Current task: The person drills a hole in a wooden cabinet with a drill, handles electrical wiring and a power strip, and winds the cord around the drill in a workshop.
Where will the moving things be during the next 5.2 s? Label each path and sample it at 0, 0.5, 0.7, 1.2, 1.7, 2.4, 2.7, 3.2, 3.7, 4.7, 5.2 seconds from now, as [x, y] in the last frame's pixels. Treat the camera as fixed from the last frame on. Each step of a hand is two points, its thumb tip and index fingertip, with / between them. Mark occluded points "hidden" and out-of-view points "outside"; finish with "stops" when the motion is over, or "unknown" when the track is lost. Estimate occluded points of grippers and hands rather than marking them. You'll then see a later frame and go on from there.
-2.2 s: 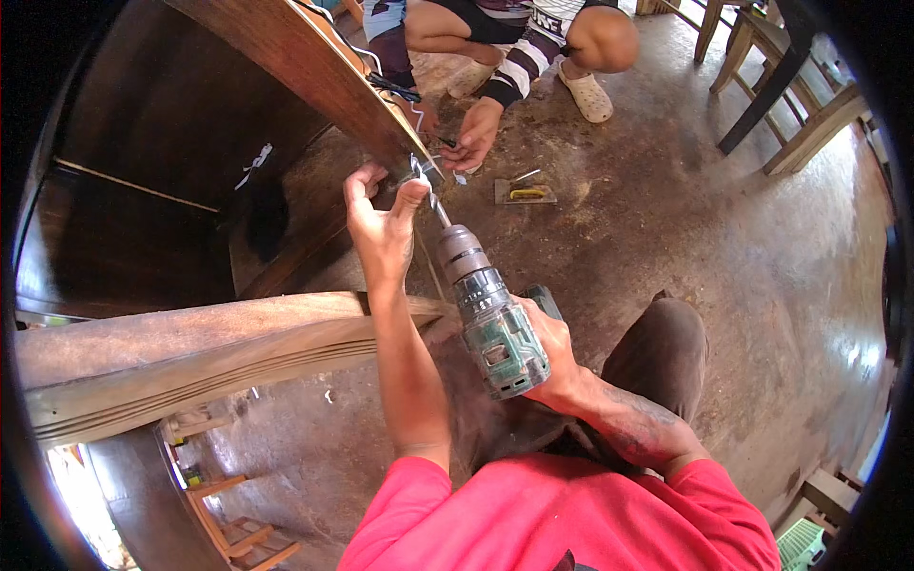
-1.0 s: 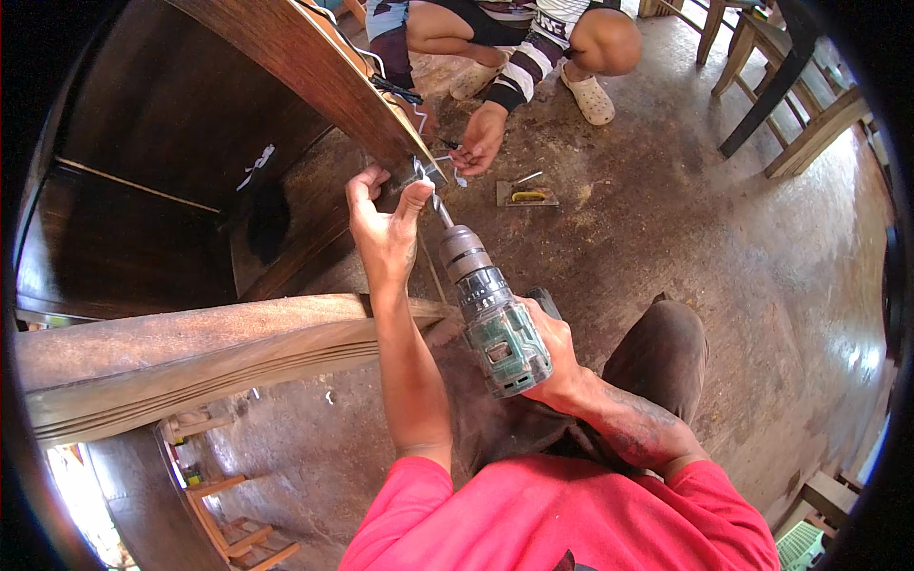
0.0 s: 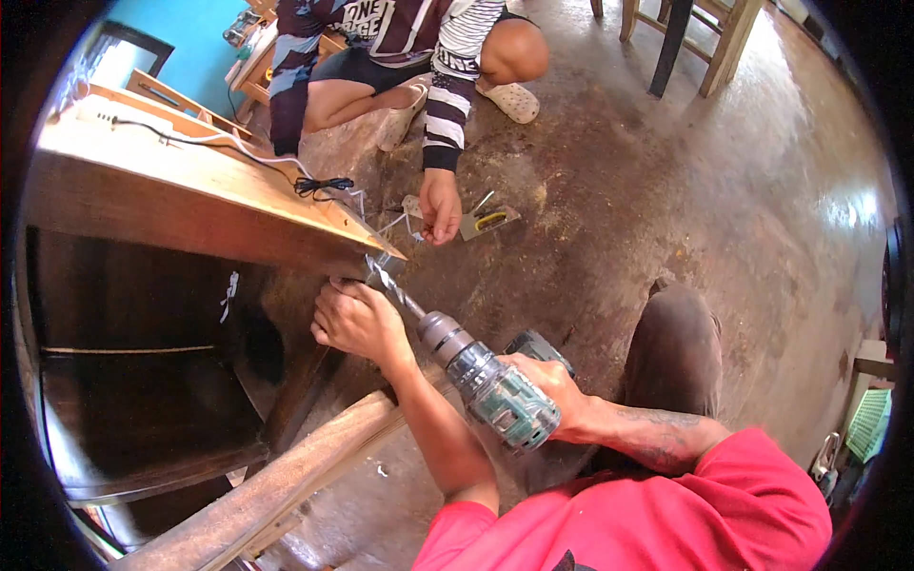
green cordless drill: [488, 384] [492, 388] [495, 389] [496, 379] [498, 379] [500, 374] [504, 372] [512, 365] [514, 364] [515, 364] [521, 359]
right hand: [498, 416]/[489, 366] [488, 420]/[486, 386] [492, 419]/[487, 387] [491, 414]/[495, 385] [495, 412]/[495, 382] [495, 412]/[494, 382] [497, 409]/[494, 379] [502, 406]/[500, 382] [505, 408]/[502, 382] [502, 399]/[501, 384] [512, 403]/[500, 372]

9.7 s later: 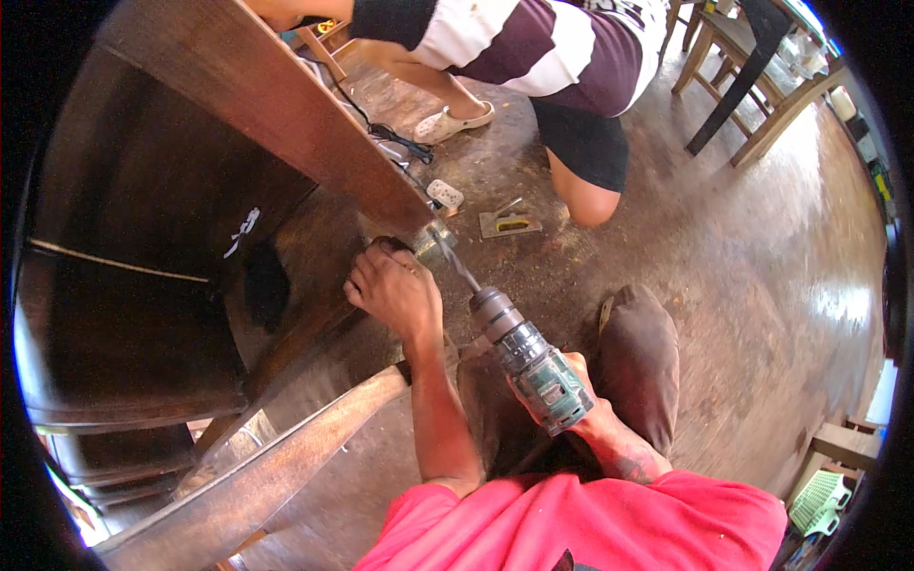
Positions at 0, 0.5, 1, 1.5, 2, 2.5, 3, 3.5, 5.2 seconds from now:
green cordless drill: [531, 361] [529, 360] [526, 357] [523, 355] [520, 352] [519, 357] [522, 350] [522, 350] [509, 341]
left hand: [392, 251]/[381, 250] [391, 253]/[376, 252] [391, 254]/[378, 254] [392, 253]/[376, 252] [391, 250]/[376, 248] [396, 252]/[380, 253] [432, 286]/[444, 278] [502, 274]/[496, 271] [482, 352]/[463, 319]
right hand: [517, 393]/[518, 381] [520, 397]/[521, 371] [517, 397]/[517, 369] [514, 394]/[514, 363] [510, 390]/[511, 358] [516, 397]/[515, 360] [513, 388]/[517, 355] [511, 377]/[511, 346] [507, 383]/[516, 328]

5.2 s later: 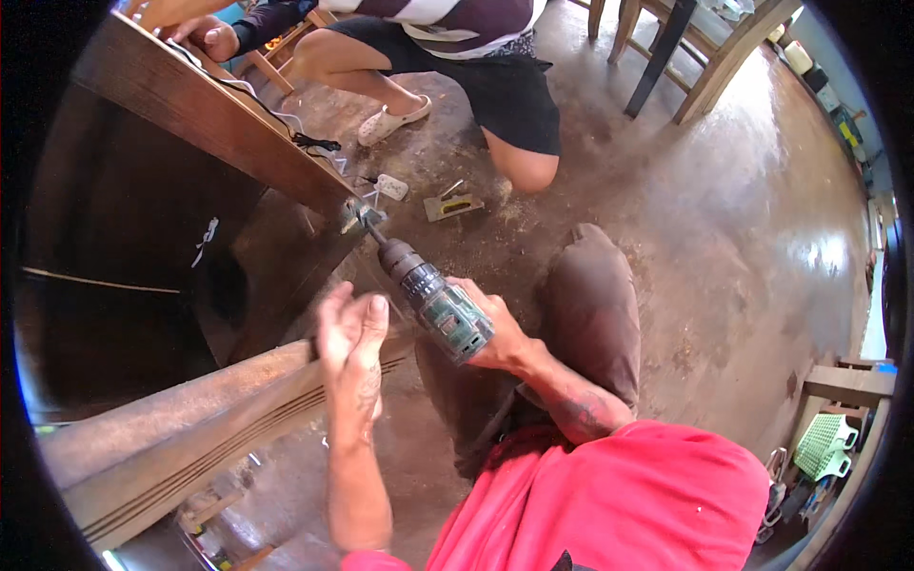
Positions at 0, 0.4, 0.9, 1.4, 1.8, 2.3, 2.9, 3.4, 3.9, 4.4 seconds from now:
green cordless drill: [437, 300] [438, 306] [438, 300] [428, 311] [415, 321] [415, 321] [423, 320] [420, 320] [420, 322] [429, 323]
left hand: [397, 303]/[382, 278] [418, 289]/[420, 260] [409, 305]/[373, 261] [395, 322]/[425, 295] [385, 326]/[424, 298] [372, 328]/[423, 300] [391, 329]/[432, 302] [389, 326]/[437, 299] [389, 325]/[454, 296] [406, 321]/[483, 285]
right hand: [442, 341]/[441, 286] [445, 344]/[449, 260] [454, 341]/[457, 248] [427, 341]/[442, 262] [430, 357]/[434, 271] [422, 359]/[436, 270] [426, 355]/[432, 278] [426, 356]/[441, 267] [413, 363]/[424, 284] [419, 354]/[437, 274]

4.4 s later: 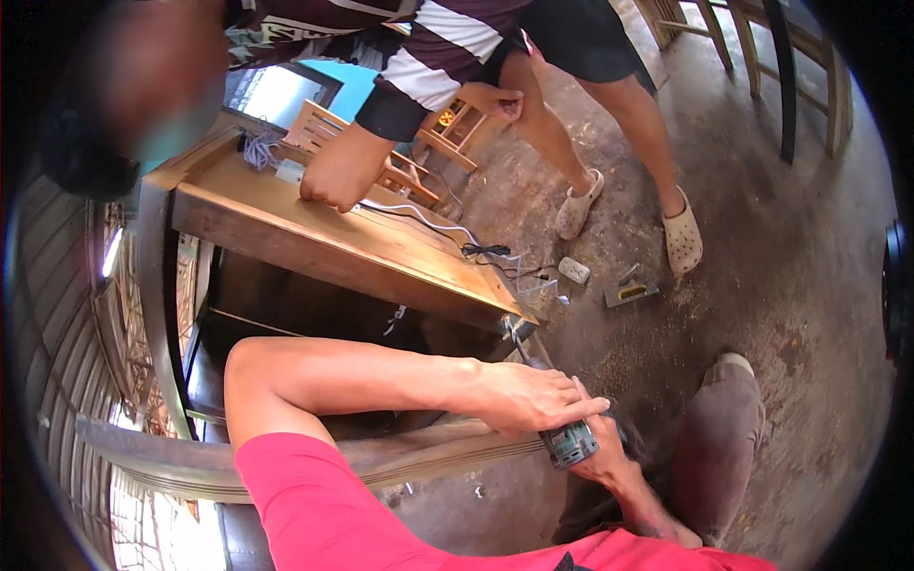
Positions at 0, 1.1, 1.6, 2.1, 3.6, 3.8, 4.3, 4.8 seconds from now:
green cordless drill: [560, 423] [557, 419] [556, 425] [541, 426] [553, 413] stops
left hand: [537, 421]/[604, 400] [518, 426]/[602, 400] [516, 426]/[593, 394] [498, 430]/[576, 399] [553, 411]/[546, 389] [559, 411]/[551, 387] [556, 408]/[551, 389] [546, 391]/[561, 387]

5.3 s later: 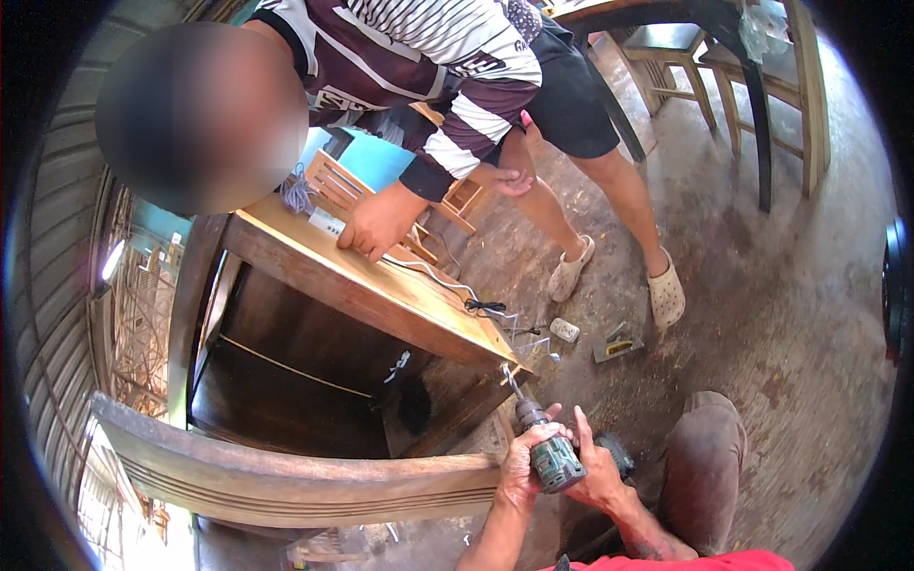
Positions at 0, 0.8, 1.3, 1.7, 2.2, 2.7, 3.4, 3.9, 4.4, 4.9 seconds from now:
green cordless drill: [550, 447] [549, 449] [551, 453] [554, 452] [558, 450] [558, 449] [565, 466] [568, 463] [568, 464] [575, 469]
left hand: [551, 428]/[558, 408] [557, 414]/[551, 408] [522, 412]/[555, 394] [519, 416]/[518, 404] [603, 471]/[556, 442] [601, 471]/[567, 446] [605, 451]/[556, 454] [597, 448]/[557, 449] [588, 442]/[555, 442] [575, 438]/[548, 438]
right hand: [558, 473]/[586, 407] [557, 476]/[583, 409] [559, 476]/[588, 408] [554, 481]/[587, 414] [562, 484]/[564, 429] [584, 438]/[536, 415] [558, 449]/[543, 450] [574, 437]/[556, 434] [569, 444]/[545, 453] [579, 440]/[560, 451]

